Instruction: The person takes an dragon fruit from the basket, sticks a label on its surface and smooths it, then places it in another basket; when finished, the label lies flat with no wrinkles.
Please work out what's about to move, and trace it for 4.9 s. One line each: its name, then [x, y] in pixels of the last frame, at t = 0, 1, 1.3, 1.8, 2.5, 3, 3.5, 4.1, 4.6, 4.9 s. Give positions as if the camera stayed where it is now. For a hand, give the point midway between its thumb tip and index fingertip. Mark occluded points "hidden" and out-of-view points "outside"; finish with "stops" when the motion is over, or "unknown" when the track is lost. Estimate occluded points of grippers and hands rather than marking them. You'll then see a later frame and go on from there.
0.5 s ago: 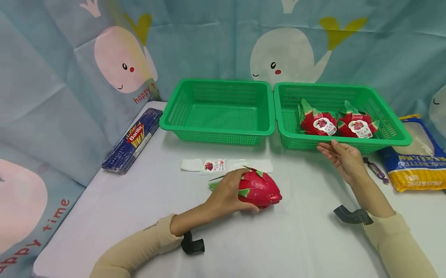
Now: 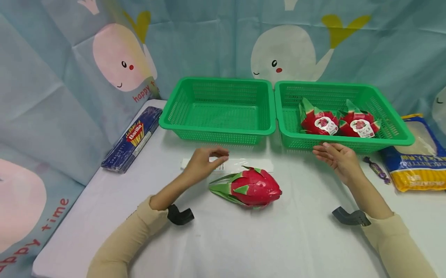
dragon fruit sticker label: [217, 165] [235, 153] [250, 157] [254, 156] [265, 153] [270, 157] [262, 159] [266, 187] [264, 187] [263, 186]
white label backing strip: [229, 165] [251, 151] [267, 160] [241, 158] stops
left hand: [224, 160] [225, 157] [241, 158] [241, 149] [224, 151] [223, 146] [251, 157] [251, 192] [243, 186] [255, 189]
right hand: [319, 147] [258, 151] [251, 156] [254, 153] [262, 149] [264, 150] [262, 151] [268, 178] [265, 177] [268, 186]

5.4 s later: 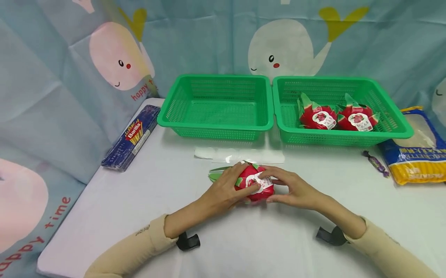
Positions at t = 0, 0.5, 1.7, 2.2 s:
dragon fruit sticker label: [259, 183] [257, 178] [260, 174] hidden
left hand: [250, 194] [243, 183] [238, 179] [201, 129]
right hand: [261, 189] [262, 184] [247, 171] [229, 177]

